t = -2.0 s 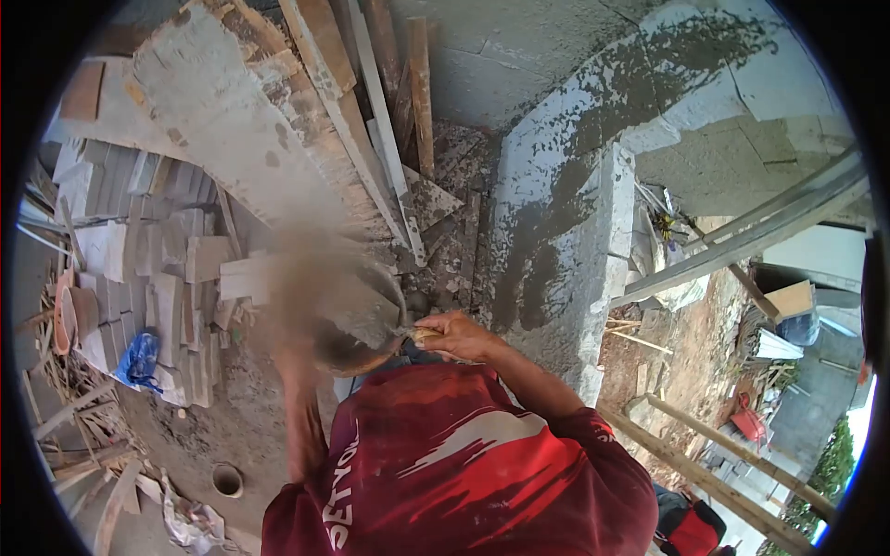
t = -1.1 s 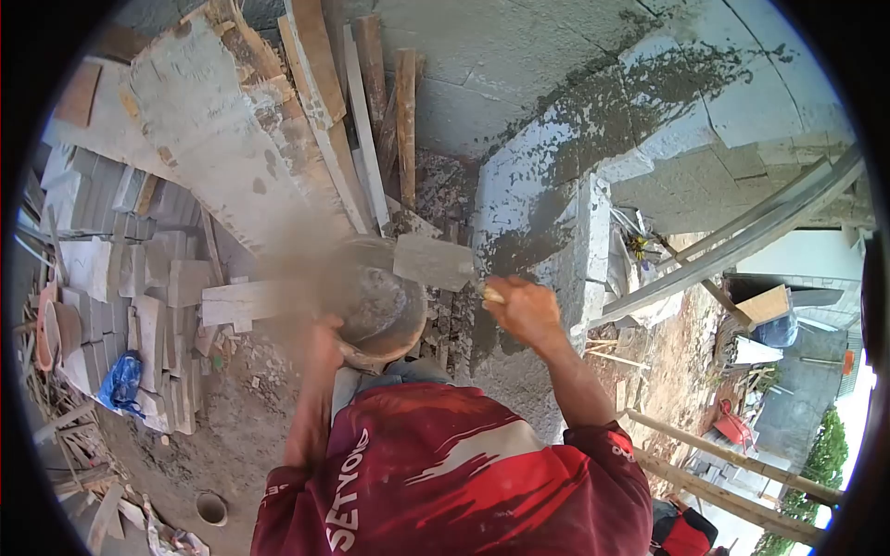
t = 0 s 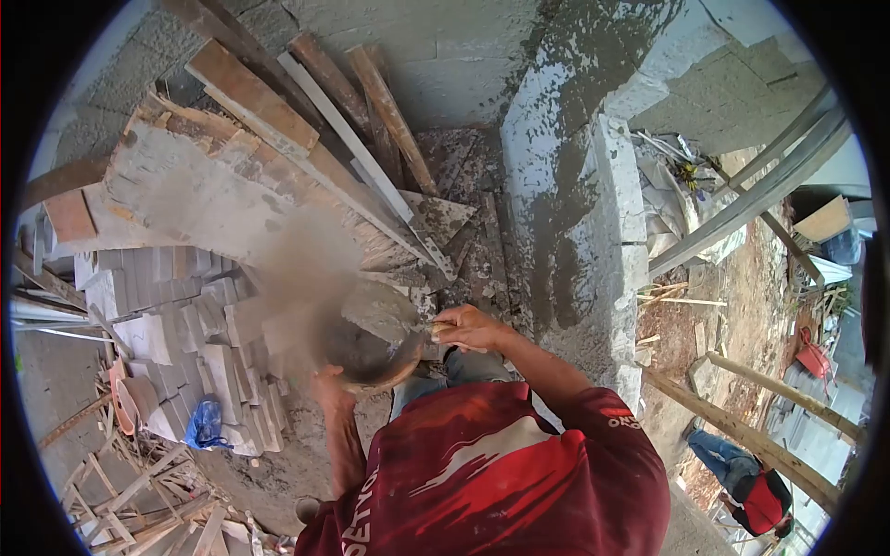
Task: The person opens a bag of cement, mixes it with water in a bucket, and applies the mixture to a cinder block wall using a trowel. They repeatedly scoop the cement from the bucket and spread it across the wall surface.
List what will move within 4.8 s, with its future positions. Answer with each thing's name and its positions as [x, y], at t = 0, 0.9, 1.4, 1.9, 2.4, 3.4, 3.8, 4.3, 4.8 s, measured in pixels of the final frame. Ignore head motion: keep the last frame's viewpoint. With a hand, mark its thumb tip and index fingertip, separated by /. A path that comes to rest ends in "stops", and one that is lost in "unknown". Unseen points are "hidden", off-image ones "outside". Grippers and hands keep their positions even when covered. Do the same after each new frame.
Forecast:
round mortar bucket: [367, 334] [385, 308] [381, 306] [365, 331] [377, 330] [451, 323] [446, 333] [413, 333] [356, 351]
wooden-handled steel trowel: [389, 317] [456, 277] [451, 298] [380, 347] [393, 333] [461, 335] [496, 320] [438, 334] [354, 366]
left hand: [336, 370]/[326, 359] [354, 335]/[343, 325] [347, 322]/[338, 317] [330, 344]/[325, 338] [339, 348]/[330, 336] [408, 330]/[400, 305] [406, 338]/[403, 326] [374, 346]/[368, 332] [328, 381]/[318, 366]
right hand: [439, 336]/[439, 322] [507, 316]/[507, 298] [505, 355]/[508, 329] [401, 383]/[404, 367] [424, 367]/[418, 348] [467, 365]/[469, 359] [516, 365]/[523, 357] [456, 387]/[459, 374] [407, 410]/[399, 384]

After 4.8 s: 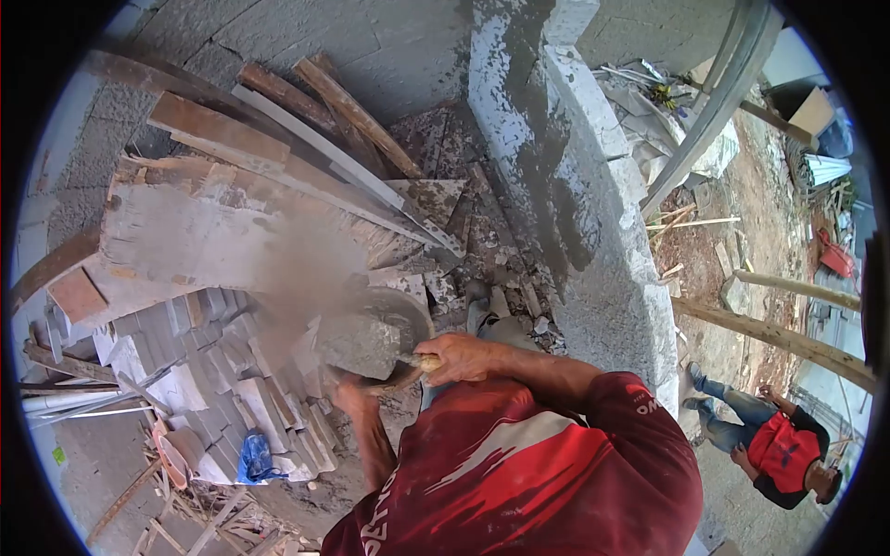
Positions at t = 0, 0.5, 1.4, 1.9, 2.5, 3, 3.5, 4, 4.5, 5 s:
round mortar bucket: [375, 341] [379, 369] [425, 262] [401, 296] [340, 381] [378, 380] [416, 264] [416, 274] [366, 336] [324, 347]
wooden-handled steel trowel: [370, 349] [514, 161] [459, 250] [428, 303] [335, 401] [476, 115] [463, 269] [440, 265] [392, 343] [367, 335]
left hand: [354, 377]/[342, 364] [364, 400]/[357, 397] [392, 287]/[385, 285] [362, 318]/[353, 318] [331, 421]/[332, 422] [368, 410]/[365, 411] [383, 295]/[375, 287] [374, 295]/[370, 293] [327, 351]/[319, 361] [300, 362]/[292, 363]
right hand: [433, 381]/[420, 357] [506, 183]/[503, 176] [492, 288]/[495, 276] [452, 351]/[455, 336] [398, 402]/[383, 394] [485, 138]/[481, 142] [503, 306]/[502, 292] [484, 314]/[487, 299] [419, 385]/[421, 378] [402, 389]/[404, 372]

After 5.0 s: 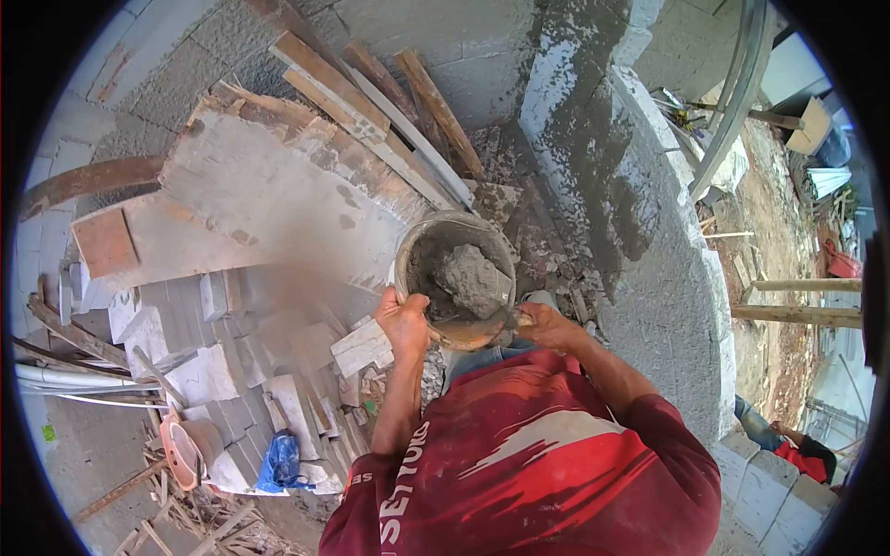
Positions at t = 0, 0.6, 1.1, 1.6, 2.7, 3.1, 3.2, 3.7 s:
round mortar bucket: [453, 278] [408, 371] [456, 297] [486, 220] [390, 302] [393, 309] [394, 311] [397, 319]
wooden-handled steel trowel: [480, 285] [429, 333] [572, 62] [503, 202] [415, 312] [270, 63] hidden [484, 233]
left hand: [420, 296]/[412, 295] [390, 407]/[386, 407] [438, 332]/[438, 330] [469, 242]/[467, 247] [369, 345]/[360, 344] [322, 220]/[311, 217] [318, 184]/[307, 183] [333, 287]/[326, 286]
right hand: [516, 338]/[514, 325] [494, 315]/[469, 317] [591, 102]/[590, 99] [550, 221]/[545, 207] [485, 287]/[467, 272] outside unknown

